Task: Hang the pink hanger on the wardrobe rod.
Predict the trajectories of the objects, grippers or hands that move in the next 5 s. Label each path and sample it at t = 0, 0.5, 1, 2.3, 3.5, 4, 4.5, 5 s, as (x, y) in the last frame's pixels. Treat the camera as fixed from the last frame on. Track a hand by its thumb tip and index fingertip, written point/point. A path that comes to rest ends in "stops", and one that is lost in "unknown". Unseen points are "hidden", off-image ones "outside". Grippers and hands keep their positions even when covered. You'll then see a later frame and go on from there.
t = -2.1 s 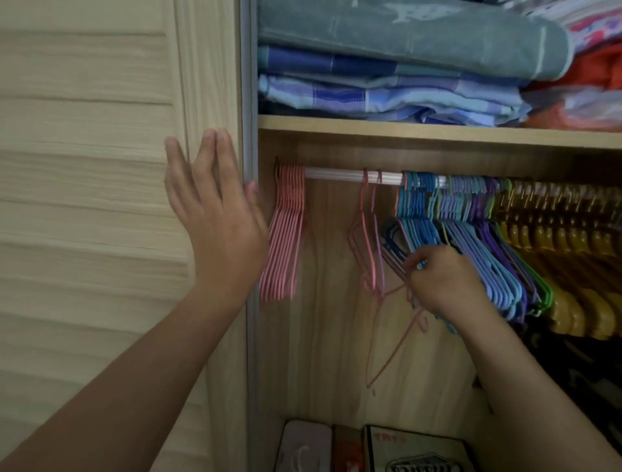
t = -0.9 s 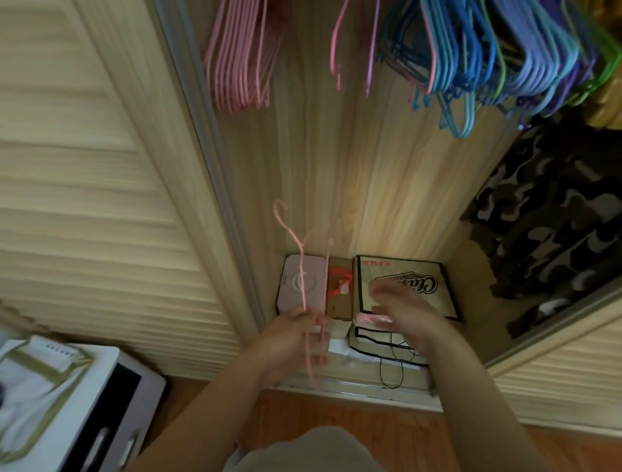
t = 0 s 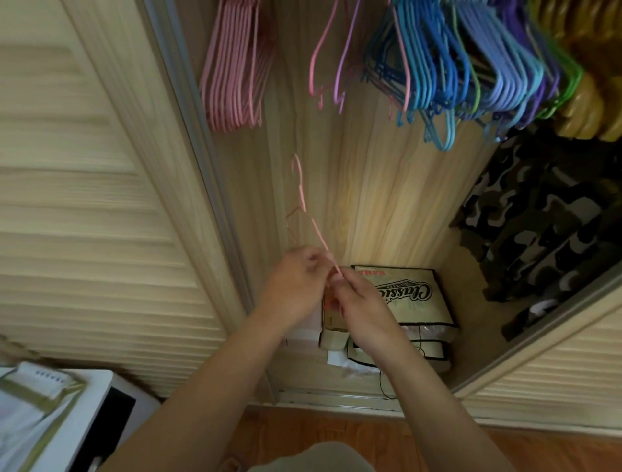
light pink hanger: (316, 243) (258, 59) outside outside hidden hidden hidden hidden
light pink hanger: (401, 56) (401, 56) (401, 56) (401, 56) (415, 36) (410, 10) (346, 282) (321, 322)
left hand: (329, 251)/(335, 259) outside outside outside outside outside (231, 202)/(214, 134) (263, 371)/(270, 382)
right hand: (334, 271)/(318, 282) (288, 173)/(273, 172) (283, 32)/(283, 42) (415, 90)/(417, 75) (440, 101)/(426, 40) outside (381, 230)/(366, 230) (413, 242)/(402, 243)

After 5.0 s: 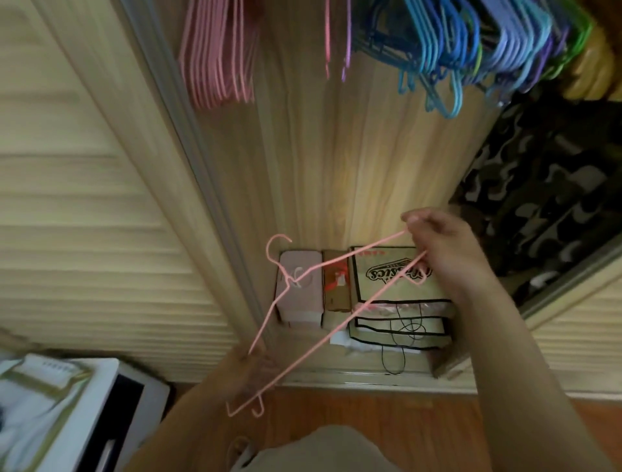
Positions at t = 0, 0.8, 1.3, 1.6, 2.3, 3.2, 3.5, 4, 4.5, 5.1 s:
light pink hanger: (321, 304) (302, 272) (316, 201) (279, 69) outside (229, 11) hidden hidden hidden hidden
bright pink hanger: (328, 37) (328, 37) (328, 37) (328, 37) (328, 37) (328, 37) (325, 20) (328, 0) (302, 49) (296, 378)
left hand: (265, 354)/(272, 365) (332, 272)/(330, 270) (248, 180)/(264, 179) outside unknown
right hand: (412, 218)/(400, 220) (307, 299)/(303, 291) (334, 221)/(326, 241) (286, 124)/(274, 150) (227, 11)/(224, 40) (318, 72)/(336, 2) (356, 80)/(351, 37) outside outside (370, 310)/(358, 331)

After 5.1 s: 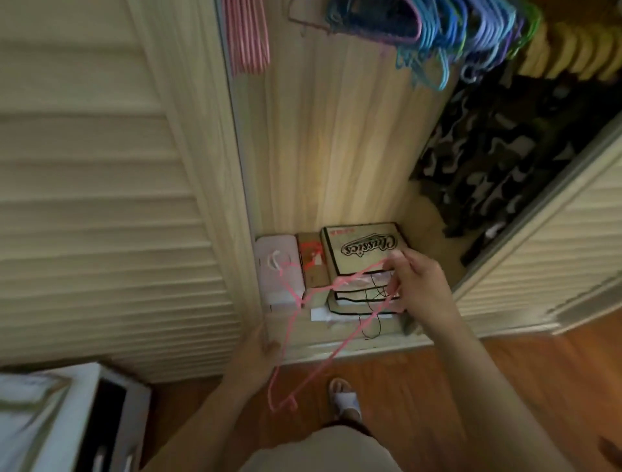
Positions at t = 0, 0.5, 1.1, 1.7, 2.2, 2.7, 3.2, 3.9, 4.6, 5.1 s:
bright pink hanger: (326, 326) (306, 309) (319, 273) (349, 218) (319, 11) (273, 12) (267, 27) stops
lilac pink hanger: (364, 24) (364, 24) (364, 24) (364, 24) (364, 24) (364, 24) (364, 24) outside (318, 125) (310, 297)
left hand: (279, 338)/(284, 337) (256, 354)/(267, 367) (339, 284)/(349, 284) (334, 238)/(344, 222) outside outside outside outside outside (274, 352)/(256, 336)
right hand: (393, 252)/(384, 271) (410, 280)/(410, 279) (328, 279)/(308, 293) (361, 232)/(341, 232) outside outside (334, 25)/(329, 21) (380, 8)/(386, 31) (352, 92)/(352, 101) (370, 256)/(364, 271)

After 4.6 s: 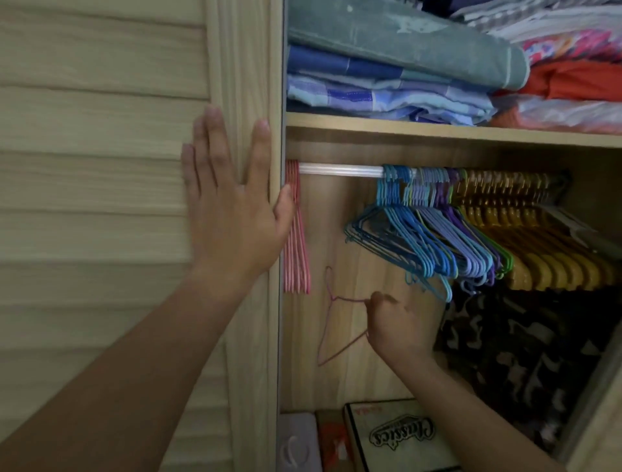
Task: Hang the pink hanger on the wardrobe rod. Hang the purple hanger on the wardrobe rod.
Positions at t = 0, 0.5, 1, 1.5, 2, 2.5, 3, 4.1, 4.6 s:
lilac pink hanger: (343, 323) outside outside outside (342, 468) (339, 341) (366, 299) (308, 233) (298, 248)
left hand: (285, 181)/(256, 118) outside outside outside outside (397, 425)/(388, 401) (354, 295)/(347, 292) (283, 195)/(279, 146) (319, 249)/(314, 241)
right hand: (373, 309)/(374, 315) outside outside outside outside (364, 384)/(348, 378) (391, 312)/(378, 307) (332, 247)/(328, 245) (497, 288)/(502, 281)

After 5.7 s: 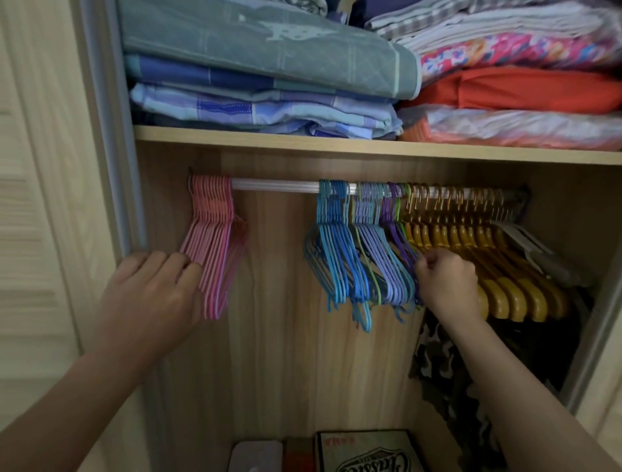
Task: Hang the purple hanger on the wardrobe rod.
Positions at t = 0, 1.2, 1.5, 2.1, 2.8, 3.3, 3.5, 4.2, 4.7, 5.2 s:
purple hanger: (412, 253) outside outside outside (281, 321) (254, 239) (240, 255) (226, 270) stops
left hand: (186, 280)/(183, 284) outside outside outside (172, 289)/(179, 260) (121, 208)/(98, 154) (121, 208)/(99, 152) (186, 268)/(187, 234) (186, 271)/(180, 260) (184, 276)/(176, 267)
right hand: (423, 257)/(424, 269) (394, 435)/(399, 415) outside outside (307, 355)/(300, 379) (249, 262)/(248, 282) (230, 269)/(232, 284) (310, 315)/(303, 307) (426, 299)/(434, 297) (423, 295)/(428, 297)

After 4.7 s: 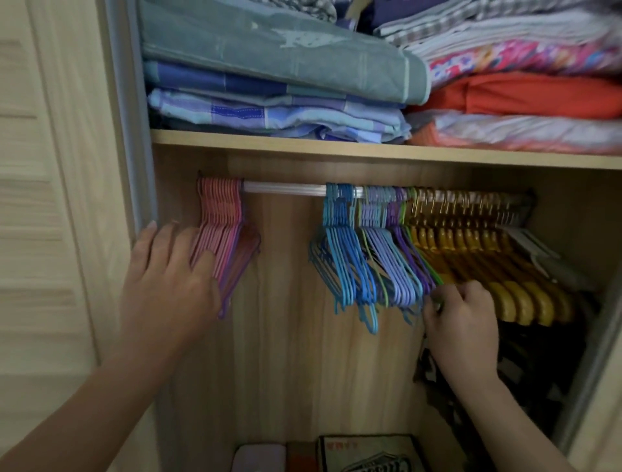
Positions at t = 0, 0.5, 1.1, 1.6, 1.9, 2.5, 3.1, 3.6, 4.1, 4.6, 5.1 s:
dark purple hanger: (420, 263) (420, 263) (415, 255) outside outside outside outside (312, 435) (285, 252) (258, 249) (241, 258)
left hand: (199, 271)/(193, 260) (197, 275)/(189, 266) (195, 280)/(187, 280) (239, 442)/(242, 438) outside outside outside (241, 401)/(252, 400) (140, 184)/(80, 120) (135, 178)/(80, 120) (135, 178)/(82, 124)
right hand: (434, 301)/(442, 299) (430, 297)/(435, 299) (426, 244)/(430, 253) (425, 432)/(431, 457) outside (396, 470)/outside outside (324, 452)/outside (294, 274)/(278, 295) (257, 272)/(254, 277) (232, 277)/(235, 278)

